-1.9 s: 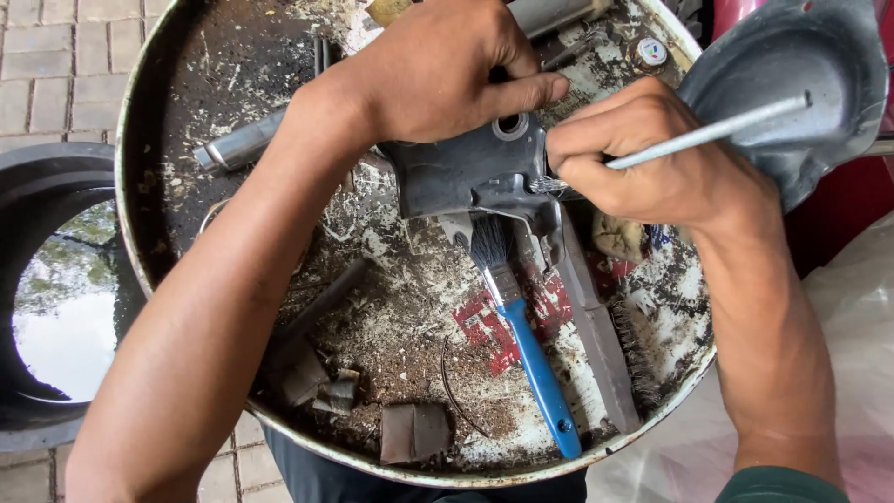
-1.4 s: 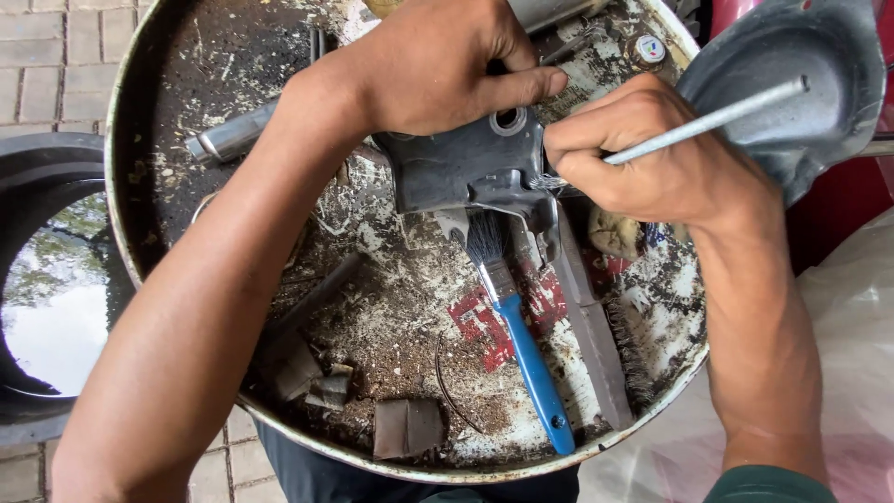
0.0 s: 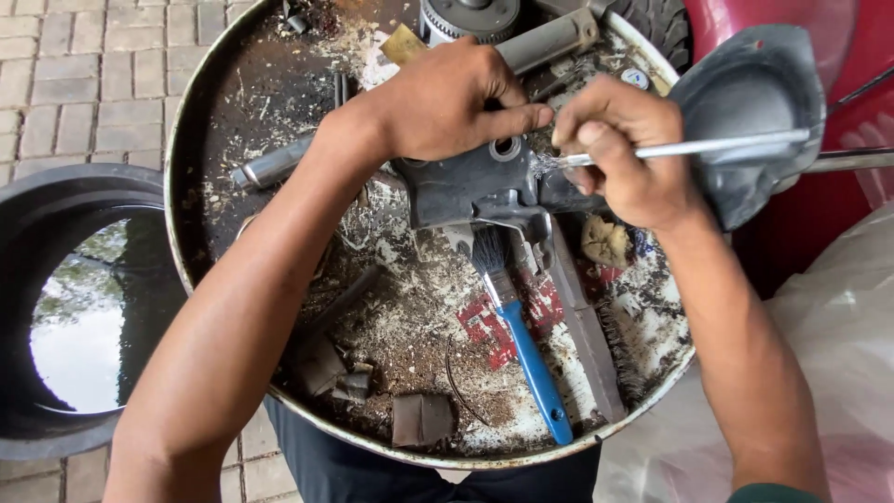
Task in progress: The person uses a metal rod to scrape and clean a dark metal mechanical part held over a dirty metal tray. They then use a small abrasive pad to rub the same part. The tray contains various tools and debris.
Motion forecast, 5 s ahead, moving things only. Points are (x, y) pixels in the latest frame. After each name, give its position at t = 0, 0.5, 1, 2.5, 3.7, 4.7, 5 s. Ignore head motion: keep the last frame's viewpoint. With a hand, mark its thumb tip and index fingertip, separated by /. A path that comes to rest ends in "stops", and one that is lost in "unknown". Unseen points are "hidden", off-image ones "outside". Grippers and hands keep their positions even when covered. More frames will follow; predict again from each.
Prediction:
metal rod with wire brush tip: (673, 149) (674, 102) (635, 121) (625, 137) (598, 102) (569, 152) (569, 170)
dark metal suspension strut: (573, 190) (596, 181) (589, 181) (573, 184) stops
left hand: (551, 129)/(527, 141) (549, 127)/(520, 147) (532, 116)/(491, 144) (545, 118)/(498, 139) (532, 119)/(489, 137) (535, 118)/(513, 141) (536, 116)/(511, 143)
right hand: (583, 124)/(561, 139) (659, 51)/(564, 103) (604, 142)/(574, 118) (572, 122)/(583, 190) (557, 102)/(537, 139) (503, 165)/(500, 184) (501, 179)/(502, 185)

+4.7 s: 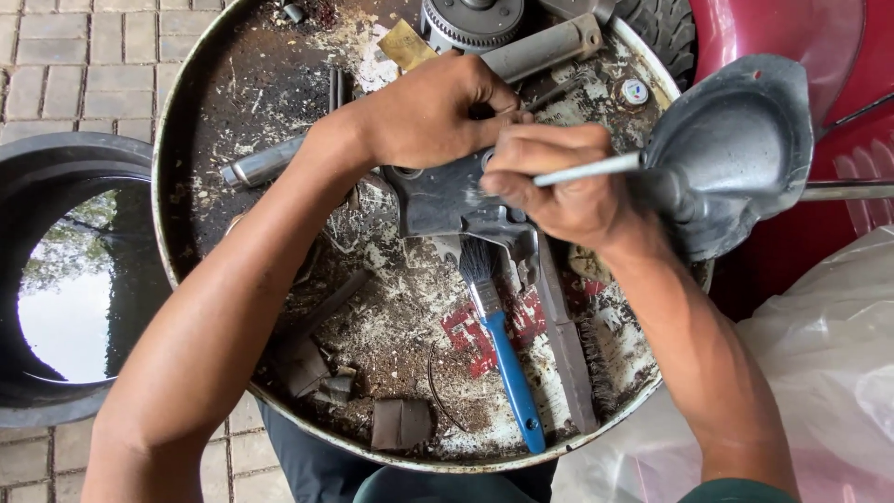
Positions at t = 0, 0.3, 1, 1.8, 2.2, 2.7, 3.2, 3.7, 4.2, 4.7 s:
metal rod with wire brush tip: (562, 176) (561, 193) (584, 158) (584, 155) (546, 145) (464, 183) (528, 132) (538, 157) (551, 141) (545, 139)
left hand: (531, 138)/(507, 158) (532, 136)/(506, 160) (532, 137)/(512, 157) (528, 133)/(514, 150) (527, 140)/(508, 156) (538, 119)/(499, 135) (494, 130)/(515, 114) (511, 122)/(520, 120) stops
right hand: (495, 187)/(492, 200) (492, 201)/(494, 201) (526, 170)/(546, 198) (521, 160)/(528, 177) (494, 154)/(520, 192) (418, 197)/(457, 224) (478, 140)/(487, 162) (477, 165)/(507, 196) (491, 147)/(520, 184) (494, 152)/(523, 186)

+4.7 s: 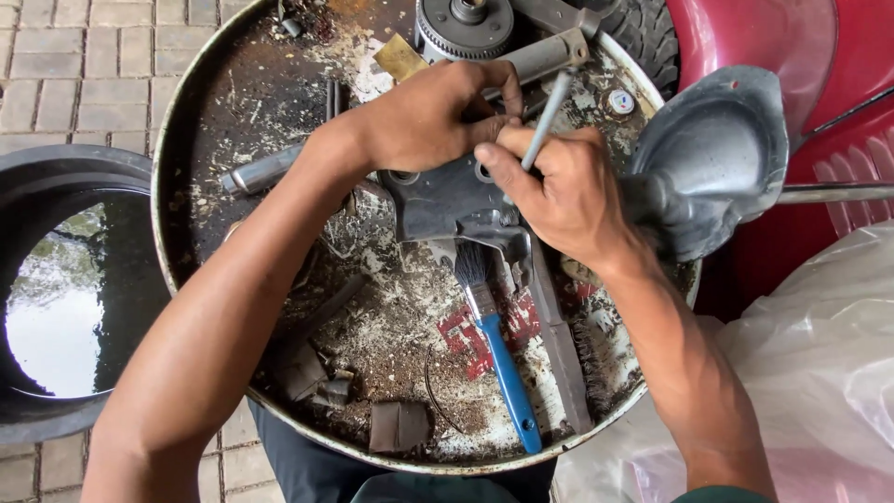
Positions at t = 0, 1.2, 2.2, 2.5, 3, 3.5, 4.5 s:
metal rod with wire brush tip: (536, 144) (562, 153) (552, 190) (550, 161) (551, 137) (553, 119) (530, 122)
left hand: (508, 128)/(513, 124) (513, 128)/(513, 124) (514, 128)/(516, 123) (509, 130)/(510, 125) (498, 136)/(508, 130) (509, 133)/(495, 128) (484, 133)/(508, 125)
right hand: (488, 156)/(516, 190) (510, 165)/(542, 201) (496, 170)/(525, 190) (498, 168)/(535, 202) (501, 145)/(535, 187) (499, 117)/(531, 152) (482, 136)/(521, 167)

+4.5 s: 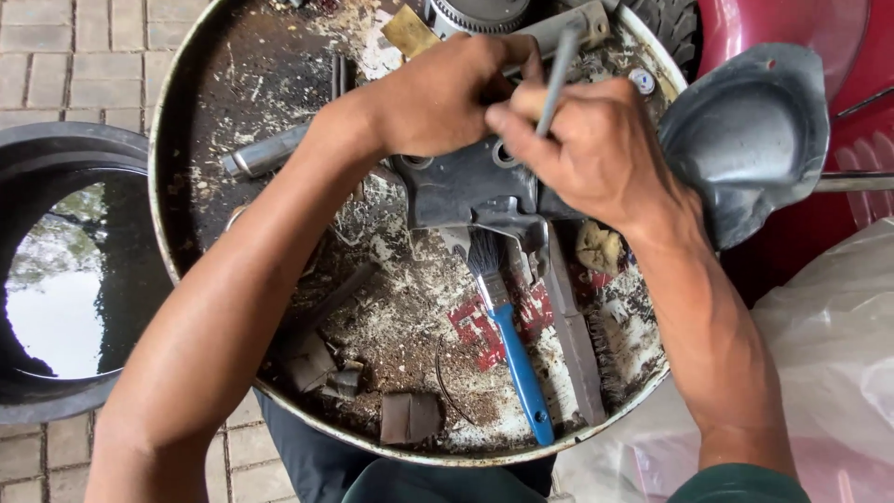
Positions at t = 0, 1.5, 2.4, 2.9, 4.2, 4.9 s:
metal rod with wire brush tip: (550, 103) (753, 284) (726, 293) (722, 292) (693, 289) (653, 261)
dark metal suspension strut: (573, 193) (607, 191) stops
left hand: (499, 115)/(526, 107) (561, 192)/(508, 140) (547, 187)/(508, 172) (516, 120)/(514, 117) (528, 202)/(522, 166) (539, 140)/(510, 124)
right hand: (499, 118)/(539, 151) (753, 251)/(701, 221) (711, 256)/(660, 236) (703, 260)/(648, 233) (667, 263)/(625, 246) (602, 234)/(610, 213)

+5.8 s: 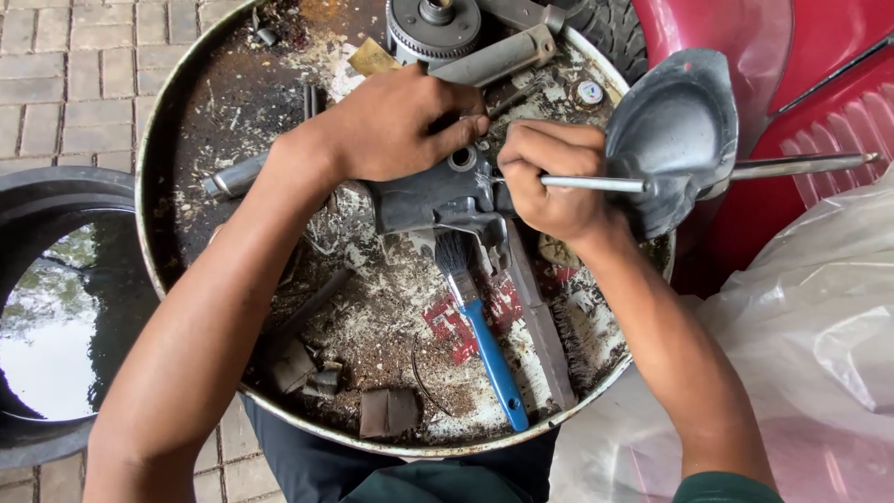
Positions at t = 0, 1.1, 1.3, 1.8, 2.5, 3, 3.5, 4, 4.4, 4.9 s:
metal rod with wire brush tip: (566, 182) (574, 172) (576, 183) (570, 194) (563, 178) (547, 186) (556, 167) (551, 164) (563, 140) (588, 184)
right hand: (520, 147)/(514, 175) (516, 160)/(513, 185) (525, 147)/(512, 172) (523, 149)/(508, 173) (516, 142)/(504, 170) (501, 167)/(510, 203) (502, 136)/(497, 162) (507, 132)/(502, 160) (514, 118)/(505, 148) (521, 162)/(505, 178)

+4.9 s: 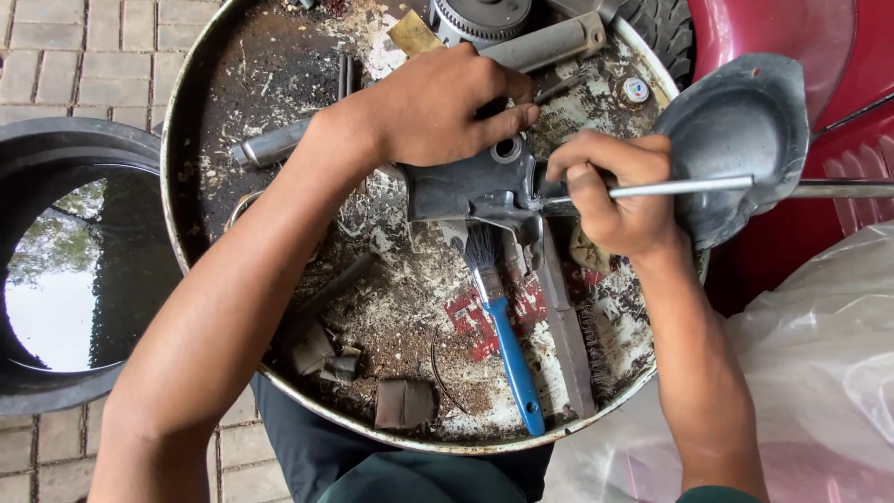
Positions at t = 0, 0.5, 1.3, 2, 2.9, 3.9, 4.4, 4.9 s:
metal rod with wire brush tip: (640, 191) (628, 209) (555, 142) (502, 196) (509, 193) (498, 153) (496, 137) (498, 122)
left hand: (537, 118)/(504, 122) (519, 129)/(511, 142) (513, 137)/(527, 137) (521, 103)/(526, 120) (513, 101)/(521, 123) outside/(534, 83) outside/(527, 36) outside/(527, 30)
right hand: (571, 162)/(548, 176) (587, 191)/(564, 181) (486, 162)/(492, 150) (438, 193)/(436, 184) (450, 199)/(444, 185) (427, 138)/(427, 128) (426, 135)/(427, 123) (424, 135)/(429, 137)

